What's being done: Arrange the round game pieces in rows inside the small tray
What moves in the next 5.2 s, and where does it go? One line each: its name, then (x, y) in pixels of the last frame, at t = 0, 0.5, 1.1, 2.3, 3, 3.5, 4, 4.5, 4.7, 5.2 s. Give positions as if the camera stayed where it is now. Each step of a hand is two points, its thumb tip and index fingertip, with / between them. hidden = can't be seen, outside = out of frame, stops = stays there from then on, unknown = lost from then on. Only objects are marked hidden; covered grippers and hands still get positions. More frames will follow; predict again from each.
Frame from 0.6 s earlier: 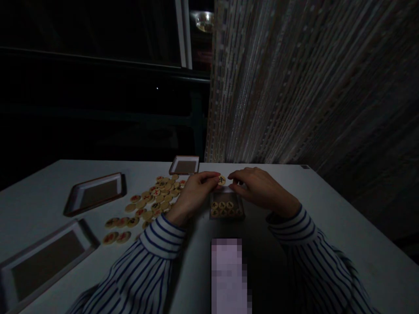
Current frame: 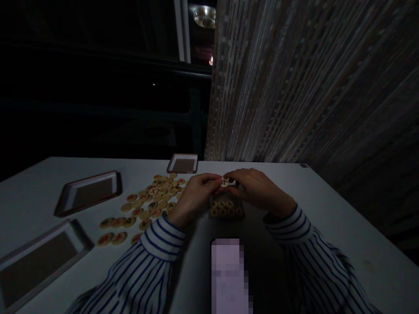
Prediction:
round wooden game piece with dark character: (225, 182) (227, 184) (233, 188) (238, 196) (238, 196) (237, 196) (238, 197) (234, 201) stops
left hand: (224, 180)/(224, 179) (225, 185)/(226, 182) (217, 192)/(219, 192) (210, 197)/(212, 197) stops
right hand: (226, 189)/(223, 179) (226, 190)/(224, 181) (236, 193)/(235, 189) (240, 204)/(237, 199) (240, 204)/(237, 200) (242, 205)/(237, 201) (242, 203)/(238, 199) (238, 203)/(231, 201) stops

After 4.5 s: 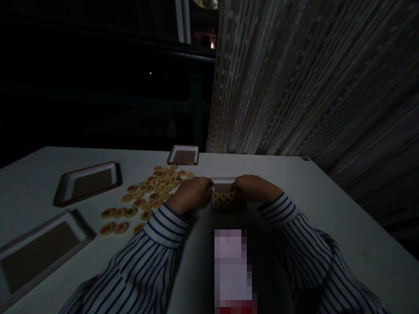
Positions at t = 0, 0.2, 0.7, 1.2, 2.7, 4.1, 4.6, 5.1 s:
left hand: (212, 190)/(213, 189) (212, 189)/(214, 189) (211, 190)/(213, 189) (209, 185)/(211, 184) (149, 169)/(153, 168) (157, 205)/(162, 202) (163, 209)/(166, 205) (164, 210)/(166, 206)
right hand: (239, 195)/(233, 193) (239, 195)/(232, 194) (239, 196)/(233, 195) (240, 184)/(236, 181) (249, 206)/(243, 196) (175, 197)/(171, 195) (179, 209)/(172, 208) (178, 210)/(174, 208)

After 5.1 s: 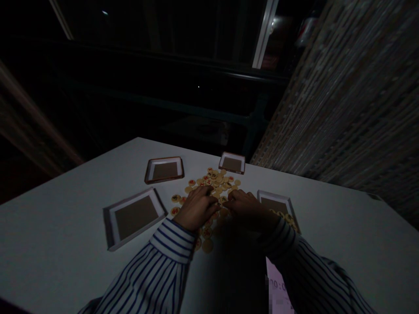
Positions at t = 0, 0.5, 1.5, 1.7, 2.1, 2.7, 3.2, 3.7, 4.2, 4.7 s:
round wooden game piece with dark character: hidden hidden (222, 201) (222, 201) (221, 200) (222, 194) (225, 192) (227, 195) (234, 200) (238, 200)
left hand: (219, 207)/(218, 204) (220, 208)/(219, 203) (220, 208)/(219, 203) (220, 208)/(219, 203) (222, 206)/(218, 204) (226, 197)/(224, 192) (230, 195)/(225, 191) (232, 194)/(227, 193) (236, 195)/(234, 195) (237, 197)/(237, 195)
right hand: (229, 211)/(224, 208) (229, 211)/(223, 208) (232, 211)/(226, 206) (233, 211)/(226, 205) (234, 209)/(226, 202) (241, 200)/(231, 194) (244, 199)/(232, 192) (250, 201)/(237, 193) (269, 204)/(254, 194) (281, 199)/(266, 187)

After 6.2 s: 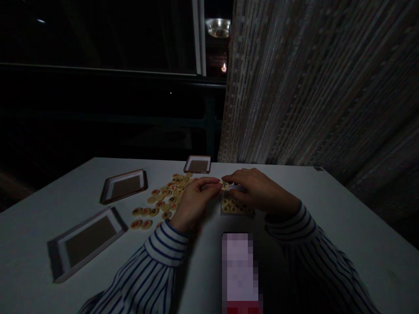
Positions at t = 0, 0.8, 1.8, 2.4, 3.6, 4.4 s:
round wooden game piece with dark character: (225, 186) (236, 180) (245, 180) (247, 189) (245, 193) (246, 194)
left hand: (222, 185)/(220, 182) (235, 180)/(232, 176) (222, 187)/(225, 183) (219, 194)/(223, 194) (217, 197)/(223, 195) (216, 198)/(222, 194)
right hand: (231, 191)/(221, 181) (237, 185)/(233, 179) (246, 185)/(243, 179) (249, 190)/(247, 189) (248, 195)/(245, 194) (248, 193)/(244, 192)

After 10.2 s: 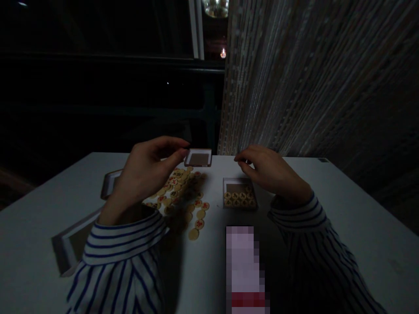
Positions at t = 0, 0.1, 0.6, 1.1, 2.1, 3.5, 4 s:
left hand: (187, 153)/(188, 148) (186, 154)/(186, 148) (157, 166)/(156, 159) (138, 180)/(138, 172) (151, 208)/(157, 208) (152, 207)/(155, 202) (150, 200)/(151, 193)
right hand: (242, 163)/(236, 162) (243, 163)/(235, 161) (240, 165)/(227, 161) (229, 171)/(221, 167) (191, 191)/(188, 189) (169, 215)/(171, 213) (177, 202)/(178, 201)

